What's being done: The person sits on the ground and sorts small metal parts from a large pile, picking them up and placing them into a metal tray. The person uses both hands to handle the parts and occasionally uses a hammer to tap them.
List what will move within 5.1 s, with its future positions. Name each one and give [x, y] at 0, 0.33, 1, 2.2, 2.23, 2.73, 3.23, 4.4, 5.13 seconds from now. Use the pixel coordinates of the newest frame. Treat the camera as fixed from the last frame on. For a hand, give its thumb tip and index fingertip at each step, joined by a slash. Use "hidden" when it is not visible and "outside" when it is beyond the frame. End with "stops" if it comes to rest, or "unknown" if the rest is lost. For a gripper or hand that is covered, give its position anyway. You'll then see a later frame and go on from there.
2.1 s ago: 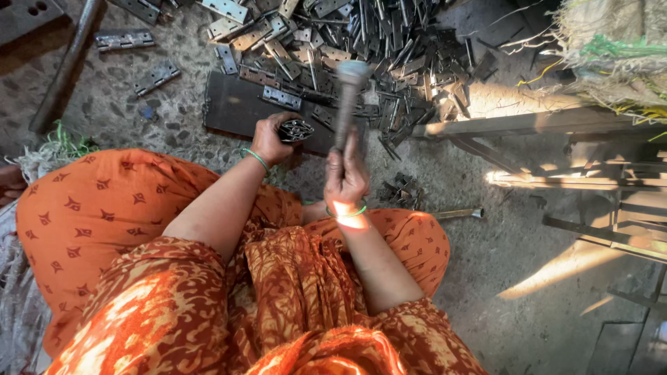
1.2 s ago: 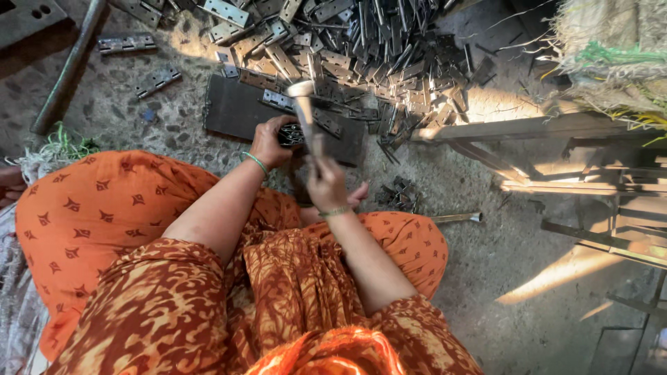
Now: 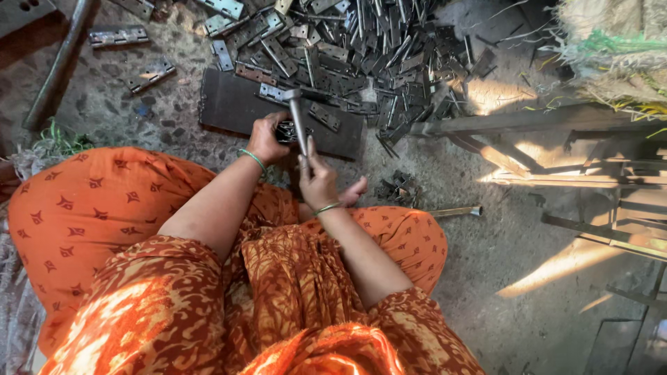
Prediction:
large steel bolt used as a hammer: [299, 125] [295, 127] [296, 119] [318, 115] [317, 115] [369, 119] stops
bundle of metal hinges: [286, 131] [283, 131] [285, 118] [294, 118] [293, 118] [296, 117] [298, 198] hidden hidden
left hand: [299, 144]/[296, 112] [301, 141]/[297, 112] [299, 131]/[296, 103] [303, 130]/[302, 101] [303, 130]/[302, 101] [308, 131]/[298, 102] [299, 197]/[310, 179] unknown
right hand: [301, 155]/[309, 131] [303, 158]/[314, 137] [298, 151]/[306, 128] [314, 145]/[324, 128] [316, 143]/[325, 125] [321, 129]/[325, 109] [311, 195]/[310, 172] [287, 227]/[276, 199] [352, 207]/[357, 184]

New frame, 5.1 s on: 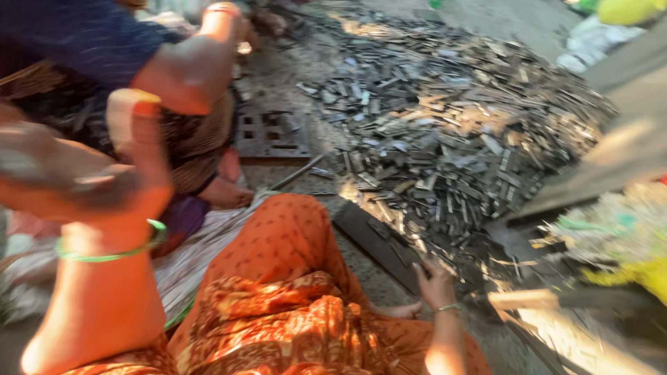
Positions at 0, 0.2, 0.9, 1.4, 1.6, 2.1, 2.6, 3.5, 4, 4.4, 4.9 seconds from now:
right hand: [415, 267]/[421, 258] [425, 277]/[431, 268] [499, 282]/[509, 270] [473, 294]/[481, 289] [473, 296]/[480, 290] [467, 299]/[470, 292] [468, 304]/[471, 299] [473, 307]/[476, 303] [476, 306]/[478, 300] [478, 305]/[481, 299] [480, 299]/[488, 293]

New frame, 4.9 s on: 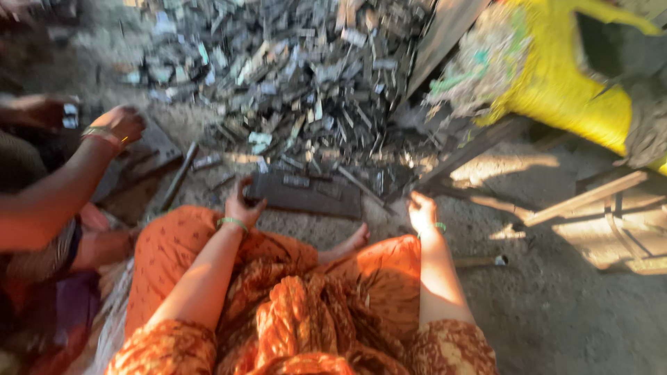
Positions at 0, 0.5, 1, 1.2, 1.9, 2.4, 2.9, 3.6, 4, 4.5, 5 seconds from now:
dark metal hinge: [327, 192] [327, 192] [327, 192] [327, 192] [328, 184] [323, 203] [323, 204] [297, 201] [301, 206] [300, 203] [265, 180]
left hand: [266, 198]/[251, 174] [271, 175]/[256, 152] [276, 178]/[265, 159] [279, 178]/[270, 158] [280, 176]/[273, 160] [278, 181]/[270, 166] [288, 192]/[285, 180] [294, 188]/[292, 188] [297, 193]/[294, 190] [287, 187]/[285, 183] [258, 158]/[255, 158]
right hand: [406, 197]/[410, 187] [385, 196]/[384, 186] [324, 187]/[327, 176] [323, 186]/[326, 173] [327, 181]/[328, 172] [322, 202]/[324, 188] [321, 198]/[326, 191] [298, 198]/[296, 193] [306, 199]/[305, 196] [306, 193]/[302, 190] [296, 171]/[295, 164]

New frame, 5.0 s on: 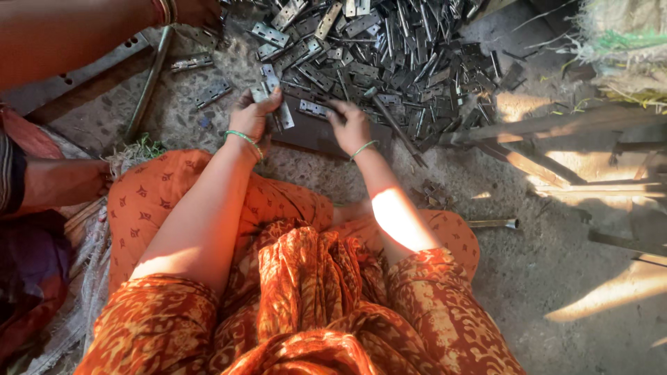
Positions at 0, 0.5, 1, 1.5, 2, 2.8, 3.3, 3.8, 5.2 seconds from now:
dark metal hinge: [279, 112] [261, 94] [259, 95] [279, 117] [287, 106] [274, 108] [275, 110] [270, 114] [276, 117]
shiny metal hinge: [314, 108] [308, 115] [307, 118] [283, 121] [286, 107] hidden hidden hidden hidden
steel hinge with pin: hidden hidden hidden hidden [346, 84] [346, 92] [345, 118] [336, 130] [310, 129]
left hand: [277, 92]/[273, 91] [255, 73]/[253, 68] [260, 82]/[246, 75] [292, 97]/[286, 91] [288, 91]/[290, 78] [274, 90]/[275, 85] [271, 96]/[249, 93] [280, 103]/[251, 98] [298, 122]/[284, 103]
right hand: [327, 113]/[327, 100] [314, 127]/[316, 112] [319, 130]/[317, 118] [323, 100]/[320, 97] [349, 113]/[347, 103] [348, 116]/[346, 105] [345, 125]/[346, 122] [341, 130]/[339, 131] [328, 132]/[321, 132]

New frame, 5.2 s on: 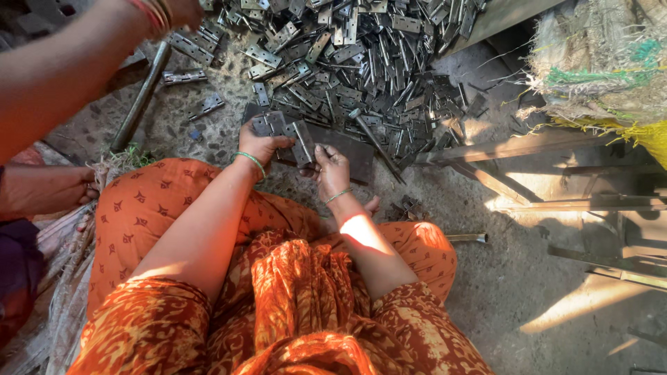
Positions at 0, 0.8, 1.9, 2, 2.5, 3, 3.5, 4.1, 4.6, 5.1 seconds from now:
dark metal hinge: [271, 130] [279, 111] [263, 110] [264, 120] [265, 134] [273, 131] [276, 129] [275, 110] [270, 115] [271, 128]
steel hinge with pin: [302, 143] [283, 111] hidden hidden hidden hidden hidden hidden hidden hidden
steel hinge with pin: hidden [332, 96] [328, 148] [328, 144] [319, 134] [304, 131] [279, 131] hidden hidden hidden
steel hinge with pin: hidden hidden hidden hidden hidden hidden hidden [337, 105] [352, 101] [329, 150]
left hand: [293, 135]/[279, 117] [274, 92]/[289, 95] [271, 114]/[267, 88] [272, 115]/[274, 103] [289, 131]/[259, 130] [296, 135]/[289, 122] [284, 115]/[283, 103] [279, 100]/[286, 96] [272, 104]/[280, 101] [276, 118]/[274, 114]
right hand: [319, 146]/[312, 146] [330, 108]/[339, 92] [334, 146]/[334, 145] [330, 149]/[330, 147] [329, 147]/[330, 145] [321, 143]/[315, 142] [314, 128]/[317, 114] [339, 112]/[338, 108] [356, 115]/[350, 109] [336, 147]/[341, 143]

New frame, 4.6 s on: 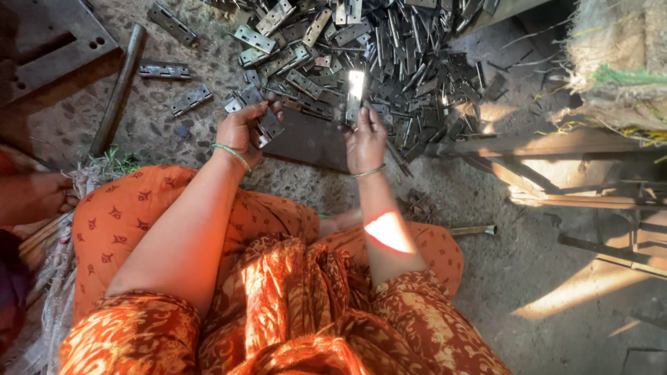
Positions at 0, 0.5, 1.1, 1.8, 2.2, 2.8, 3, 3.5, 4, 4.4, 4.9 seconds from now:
dark metal hinge: [261, 117] [262, 131] [265, 143] [257, 126] [250, 101] [256, 103] [261, 114] [258, 133] [261, 136] [262, 131] [252, 115]
steel hinge with pin: [354, 97] [330, 148] [299, 138] [264, 129] hidden hidden hidden hidden hidden hidden hidden
steel hinge with pin: hidden hidden hidden hidden [315, 72] [353, 88] [339, 138] [334, 134] [302, 134] [314, 123] [257, 115]
left hand: [262, 104]/[272, 100] [267, 120]/[266, 115] [286, 145]/[272, 133] [265, 113]/[271, 101] [251, 87]/[254, 78] [243, 81]/[266, 85] [254, 93]/[272, 97] [275, 124]/[255, 118] [288, 145]/[278, 128] [275, 130]/[272, 110] [261, 109]/[267, 99]
right hand: [359, 113]/[352, 106] [337, 145]/[342, 141] [312, 148]/[307, 144] [283, 140]/[285, 123] [304, 90]/[309, 69] [361, 101]/[355, 103] [346, 135]/[343, 137] [335, 141]/[335, 140] [316, 143]/[312, 142] [325, 138]/[322, 130] [322, 106]/[325, 85]

